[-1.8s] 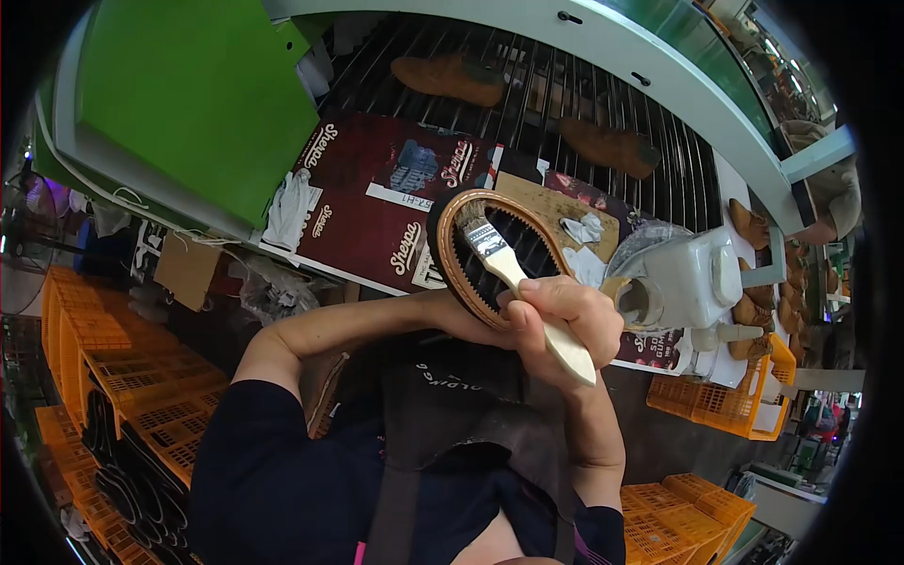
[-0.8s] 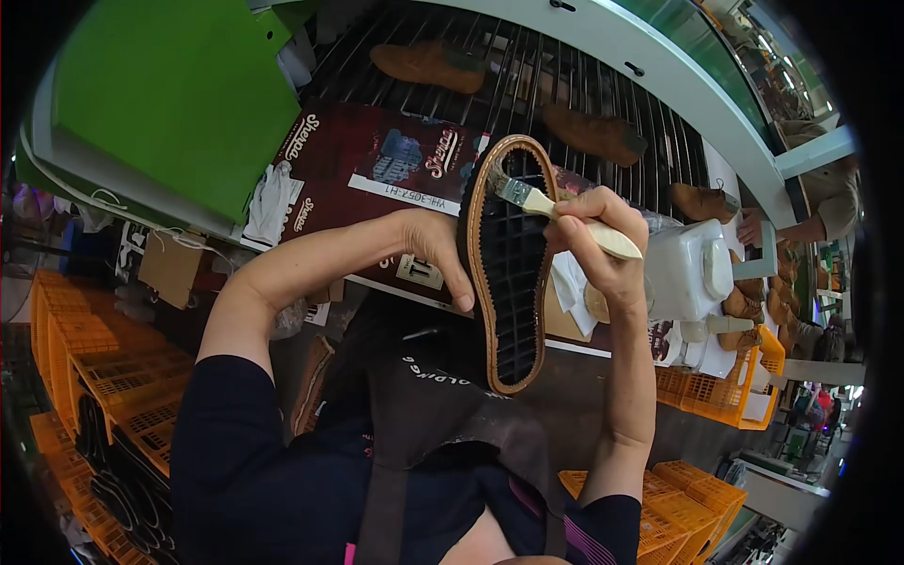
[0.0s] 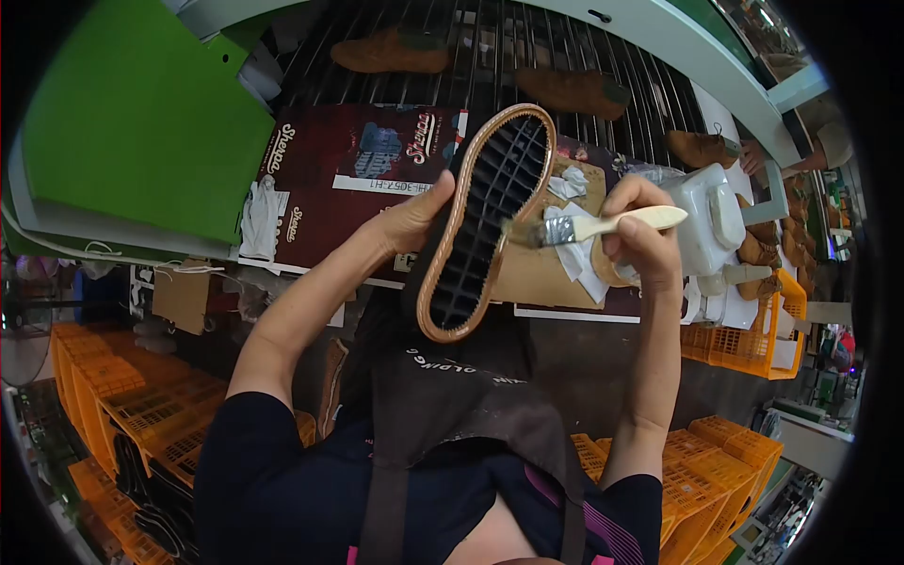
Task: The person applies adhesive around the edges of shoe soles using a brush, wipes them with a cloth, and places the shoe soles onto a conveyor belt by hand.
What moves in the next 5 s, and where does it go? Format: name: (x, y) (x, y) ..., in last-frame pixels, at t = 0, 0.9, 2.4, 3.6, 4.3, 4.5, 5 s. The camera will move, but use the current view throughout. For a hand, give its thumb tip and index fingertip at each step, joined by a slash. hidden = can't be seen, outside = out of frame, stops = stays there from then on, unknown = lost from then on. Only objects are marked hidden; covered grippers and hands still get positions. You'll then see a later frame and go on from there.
black shoe sole with tan welt: (483, 223) (468, 236) (456, 252) (402, 164) (423, 274) (447, 273) (458, 243)
brush with cream handle: (593, 226) (578, 209) (619, 203) (618, 227) (621, 250) (598, 275) (575, 312)
left hand: (444, 165)/(486, 199) (439, 186)/(491, 213) (436, 194)/(479, 215) (436, 244)/(435, 219) (491, 257)/(472, 179) (468, 242)/(463, 192) (475, 201)/(469, 165)
right hand: (617, 221)/(606, 215) (564, 210)/(568, 192) (624, 202)/(614, 196) (631, 226)/(619, 217) (631, 238)/(626, 244) (608, 261)/(605, 266) (576, 299)/(577, 302)

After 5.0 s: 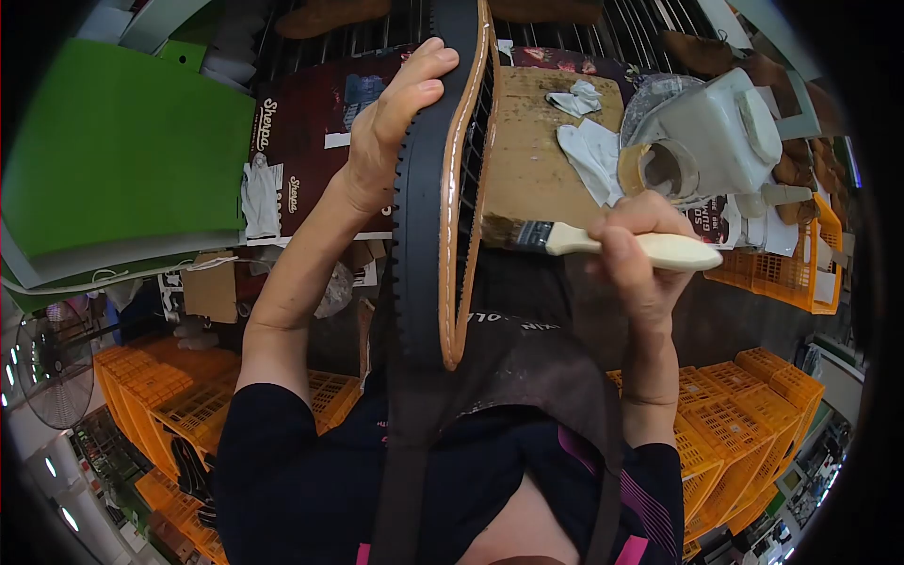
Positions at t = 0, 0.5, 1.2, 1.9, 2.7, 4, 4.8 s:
black shoe sole with tan welt: (446, 177) (339, 69) (352, 95) (379, 103) (350, 114) (404, 117) (422, 126)
brush with cream handle: (600, 243) (671, 201) (649, 191) (518, 131) (589, 102) (524, 114) (542, 142)
white wiping cloth: (590, 153) (590, 153) (590, 153) (590, 153) (567, 116) (453, 176) (475, 209)
left hand: (462, 126)/(435, 82) (278, 95)/(367, 44) (287, 85)/(397, 58) (291, 88)/(419, 58) (283, 112)/(389, 81) (327, 108)/(431, 85) (346, 110)/(451, 92)
right hand: (599, 226)/(602, 230) (727, 190)/(703, 197) (704, 186)/(682, 185) (432, 224)/(471, 155) (569, 139)/(560, 119) (447, 164)/(468, 155) (470, 201)/(486, 184)

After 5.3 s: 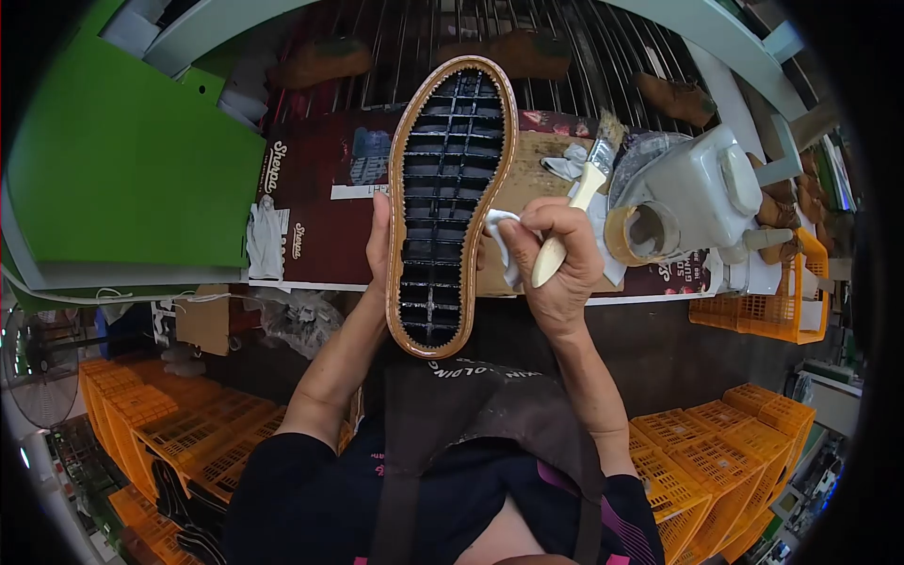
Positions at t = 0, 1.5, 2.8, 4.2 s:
black shoe sole with tan welt: (446, 205) (454, 254) (436, 239) (414, 224)
brush with cream handle: (582, 195) (646, 155) (620, 204) (590, 213)
white wiping cloth: (503, 237) (585, 186) (564, 220) (550, 228)
left hand: (370, 195)/(464, 184) (386, 235)/(444, 235) (391, 181)/(451, 191) (370, 174)/(430, 179)
right hand: (502, 231)/(528, 222) (599, 156)/(608, 148) (582, 209)/(589, 198) (550, 233)/(557, 219)

